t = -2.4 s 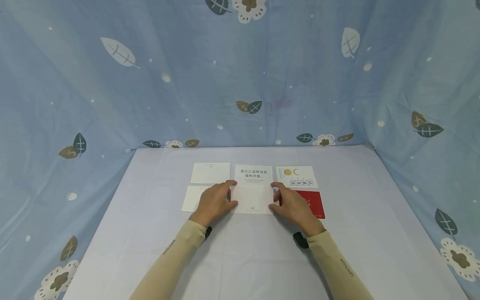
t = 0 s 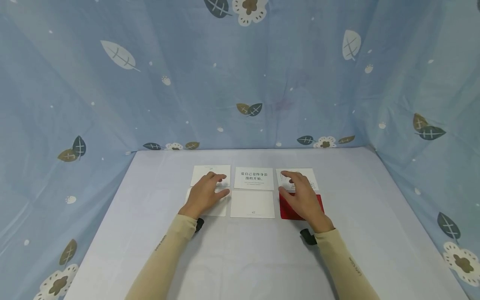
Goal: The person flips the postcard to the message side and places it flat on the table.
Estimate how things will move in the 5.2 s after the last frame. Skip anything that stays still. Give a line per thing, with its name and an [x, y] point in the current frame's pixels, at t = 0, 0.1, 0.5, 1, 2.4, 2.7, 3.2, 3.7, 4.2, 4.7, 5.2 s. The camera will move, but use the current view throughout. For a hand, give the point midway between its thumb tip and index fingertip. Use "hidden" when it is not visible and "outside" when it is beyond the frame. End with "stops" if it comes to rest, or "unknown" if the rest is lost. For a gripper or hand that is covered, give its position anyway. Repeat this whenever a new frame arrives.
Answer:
left hand: [225, 185] [224, 183] [228, 179] [237, 174] [240, 173] [240, 171] [239, 171] [240, 171] [238, 167] [235, 164] [235, 169]
right hand: [280, 182] [280, 181] [277, 178] [269, 176] [266, 175] [265, 175] [266, 175] [269, 174] [272, 170] [271, 173] [271, 175]

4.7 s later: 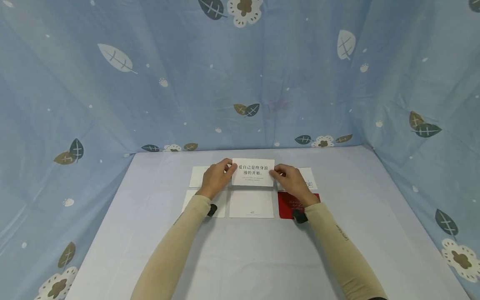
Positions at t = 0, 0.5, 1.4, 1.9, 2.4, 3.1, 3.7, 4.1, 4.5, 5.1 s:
left hand: [233, 164] [233, 169] [234, 167] [233, 165] [231, 165] [232, 164] [234, 166] [235, 168] [233, 173] [234, 180]

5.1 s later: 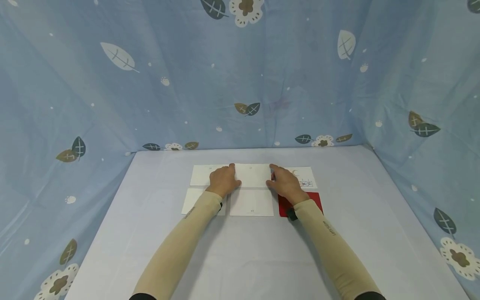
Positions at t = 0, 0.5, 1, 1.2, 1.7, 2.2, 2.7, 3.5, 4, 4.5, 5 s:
left hand: [235, 178] [235, 182] [237, 179] [236, 179] [237, 173] [252, 177] [270, 188] [282, 199] stops
right hand: [268, 175] [267, 179] [267, 179] [266, 180] [275, 176] [296, 181] [319, 192] [321, 200] [316, 204] stops

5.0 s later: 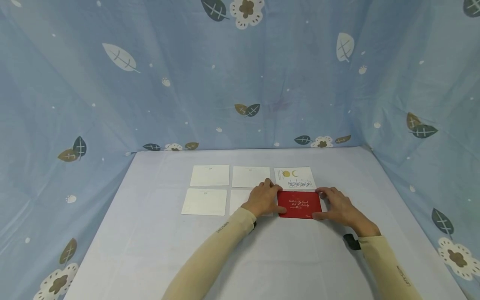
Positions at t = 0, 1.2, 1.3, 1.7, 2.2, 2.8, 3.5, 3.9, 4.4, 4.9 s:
red postcard with white back: [299, 205] [301, 202] [302, 202] [303, 199] [305, 193] [303, 191] [304, 196] [304, 198] [303, 200] [301, 202]
right hand: [315, 206] [320, 204] [320, 203] [322, 201] [324, 199] [324, 195] [324, 198] [321, 197] [321, 199] [318, 203]

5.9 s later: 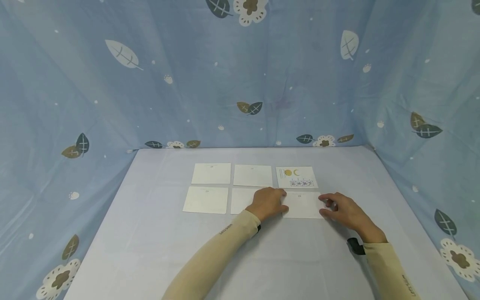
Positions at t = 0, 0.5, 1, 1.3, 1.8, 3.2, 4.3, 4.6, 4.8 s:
left hand: [285, 204] [286, 204] [285, 189] [280, 178] [283, 170] [282, 174] [285, 170] stops
right hand: [320, 208] [320, 206] [327, 187] [324, 182] [318, 178] [308, 174] [314, 170] stops

